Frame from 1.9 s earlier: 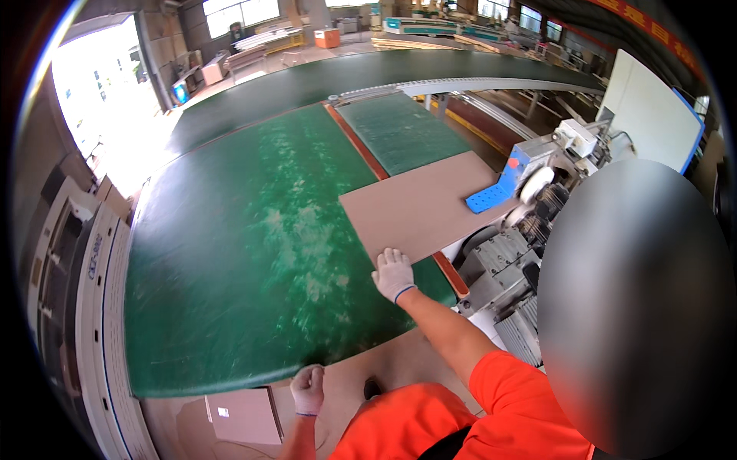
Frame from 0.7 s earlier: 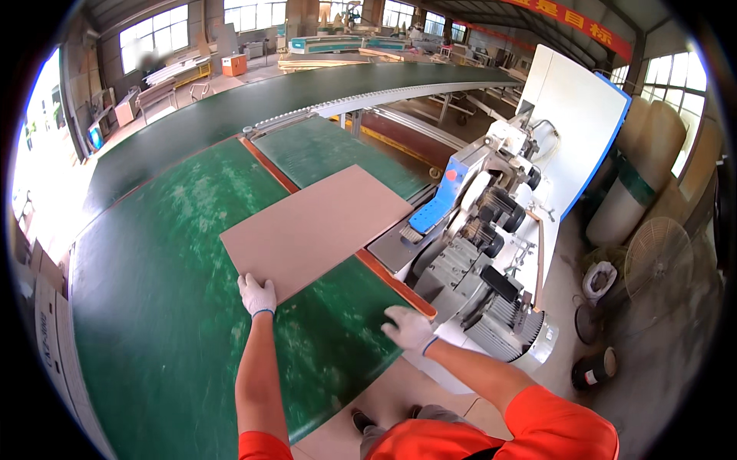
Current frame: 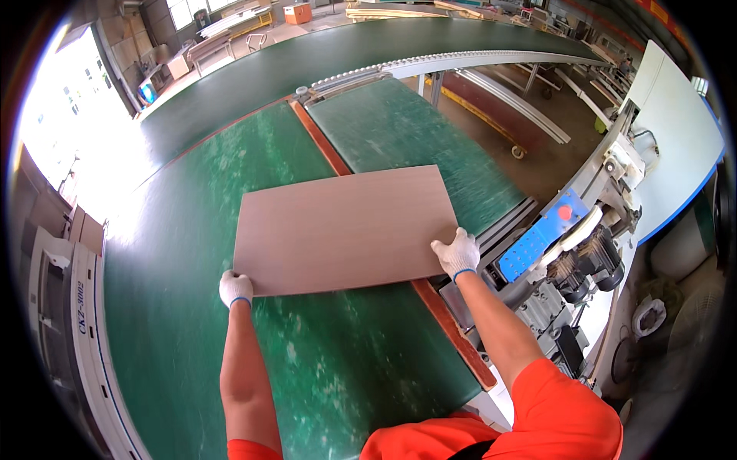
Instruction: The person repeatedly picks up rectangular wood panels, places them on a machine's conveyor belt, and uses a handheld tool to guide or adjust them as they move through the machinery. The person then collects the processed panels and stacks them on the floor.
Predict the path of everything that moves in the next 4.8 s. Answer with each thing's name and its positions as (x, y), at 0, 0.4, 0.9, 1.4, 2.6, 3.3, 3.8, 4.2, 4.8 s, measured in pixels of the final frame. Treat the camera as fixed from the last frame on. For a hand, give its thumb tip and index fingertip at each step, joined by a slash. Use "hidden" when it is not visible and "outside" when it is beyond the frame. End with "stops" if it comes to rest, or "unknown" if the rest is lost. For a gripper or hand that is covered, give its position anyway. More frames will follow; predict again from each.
wide pinkish-brown wood panel: (343, 230) (312, 343) (294, 444) outside hidden hidden hidden hidden hidden
left hand: (243, 274)/(242, 274) (219, 399)/(218, 401) outside outside unknown
right hand: (439, 243)/(464, 233) (420, 342)/(445, 325) (401, 440)/(397, 444) outside unknown

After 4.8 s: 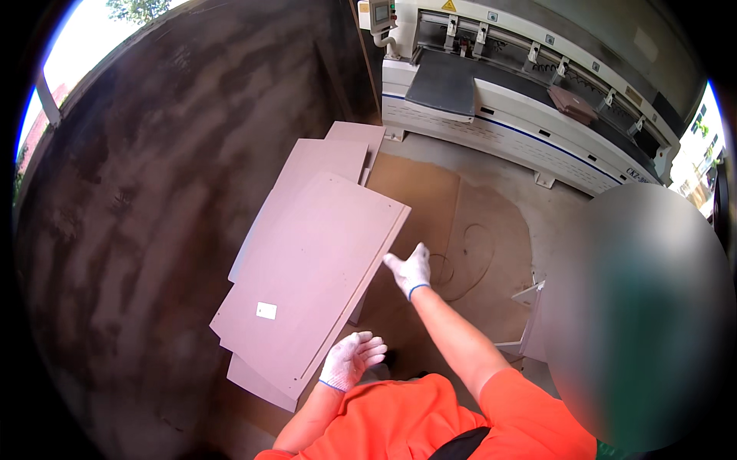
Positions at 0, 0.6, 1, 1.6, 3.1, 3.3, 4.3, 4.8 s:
wide pinkish-brown wood panel: (311, 276) (302, 261) (331, 240) hidden hidden hidden hidden hidden
left hand: (352, 335)/(362, 335) (329, 348)/(332, 319) (355, 300)/(356, 277) outside/(546, 459) (618, 413)/(626, 405) (617, 411)/(624, 403) (597, 447)/(605, 439) outside/(591, 459)
right hand: (385, 258)/(417, 242) (356, 298)/(359, 276) (478, 379)/(479, 384) outside outside outside outside outside

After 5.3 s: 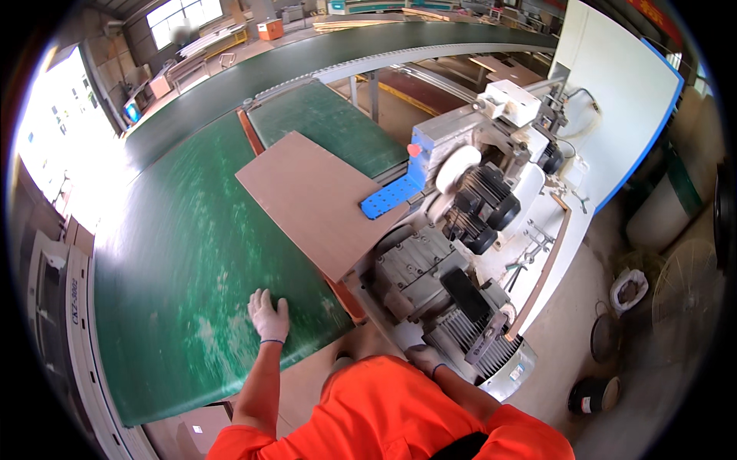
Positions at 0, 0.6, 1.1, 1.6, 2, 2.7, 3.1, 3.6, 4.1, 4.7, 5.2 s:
plain pinkish-brown wood panel: (317, 201) (270, 204) (258, 69) stops
long wood panel with white label: hidden (323, 45) (323, 45) (323, 45) (323, 45) (323, 45) (323, 45) (323, 45) (323, 45) (280, 91) (262, 111)
left hand: (283, 301)/(268, 290) (347, 244)/(332, 223) (225, 238)/(213, 229) (253, 258)/(242, 251) (263, 264)/(252, 256) (268, 260)/(259, 252) unknown
right hand: (405, 351)/(404, 356) (409, 350)/(409, 358) (386, 332)/(390, 330) (371, 325)/(378, 324) (360, 325)/(378, 321) (360, 327)/(376, 322) (359, 326)/(376, 323) (361, 328)/(373, 321) (359, 328)/(375, 324) (364, 333)/(380, 332) (364, 327)/(379, 329)

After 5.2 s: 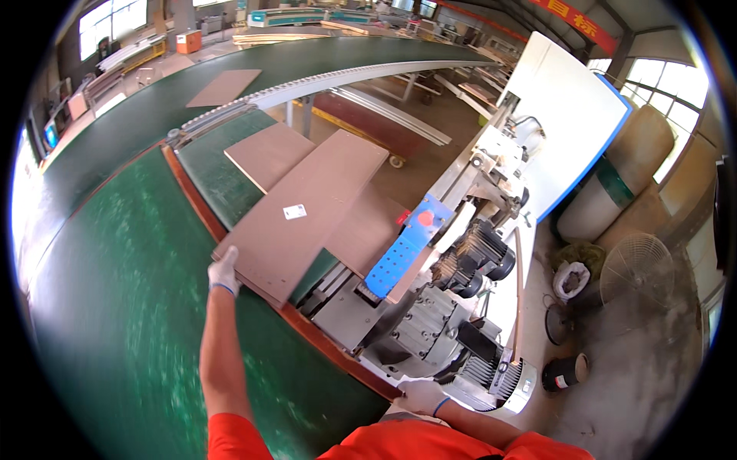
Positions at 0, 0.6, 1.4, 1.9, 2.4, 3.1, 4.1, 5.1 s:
long wood panel with white label: (302, 216) outside hidden hidden hidden hidden hidden hidden
left hand: (234, 249)/(234, 249) outside outside unknown
right hand: (394, 400)/(403, 395) (327, 443)/(317, 446) unknown

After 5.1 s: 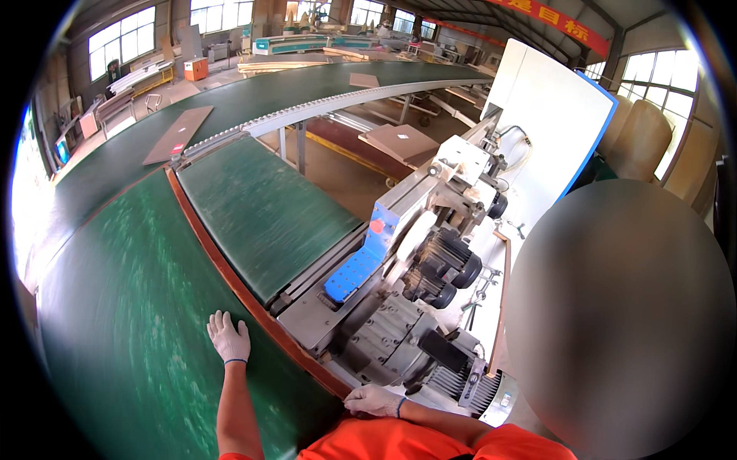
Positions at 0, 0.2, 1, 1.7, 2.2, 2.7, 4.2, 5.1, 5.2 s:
small wood panel with white label: (401, 141) (401, 141) (401, 141) (401, 141) (311, 191) (274, 251) outside hidden hidden
left hand: (240, 324)/(225, 314) (241, 329)/(227, 319) (233, 328)/(223, 320) (254, 283)/(255, 280) (293, 227)/(291, 237) (261, 306)/(263, 304) unknown
right hand: (345, 404)/(345, 406) (347, 406)/(346, 407) (349, 405)/(348, 407) (351, 404)/(353, 409) (363, 406)/(363, 409) (352, 397)/(349, 402) outside outside outside

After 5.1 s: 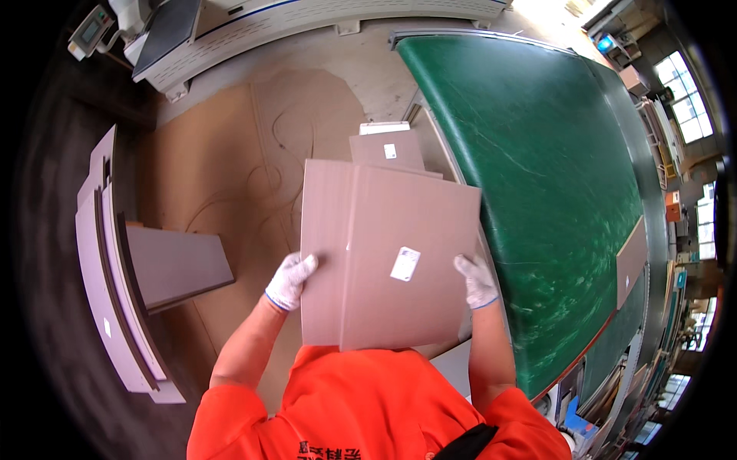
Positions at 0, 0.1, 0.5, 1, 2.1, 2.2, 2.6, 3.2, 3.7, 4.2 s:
small wood panel with white label: (409, 259) (376, 262) (343, 244) (361, 200) (380, 199) (380, 199) hidden hidden hidden hidden
long wood panel with label near one end: hidden hidden hidden hidden hidden (594, 430) (594, 430) (594, 430) (594, 430) (599, 369)
left hand: (315, 255)/(331, 257) (318, 259)/(337, 262) (313, 254)/(318, 246) (340, 209)/(335, 201) (402, 289)/(401, 287) (440, 336)/(438, 337) (564, 356)/(572, 347) (600, 302)/(606, 292) (596, 354)/(592, 352) (587, 348)/(585, 345)
right hand: (456, 258)/(449, 249) (423, 261)/(417, 250) (380, 261)/(384, 256) (402, 246)/(406, 249) (443, 389)/(442, 386) (454, 393)/(452, 389) (475, 392)/(471, 386) (493, 393)/(481, 389) (479, 402)/(470, 398) (487, 406)/(482, 403)

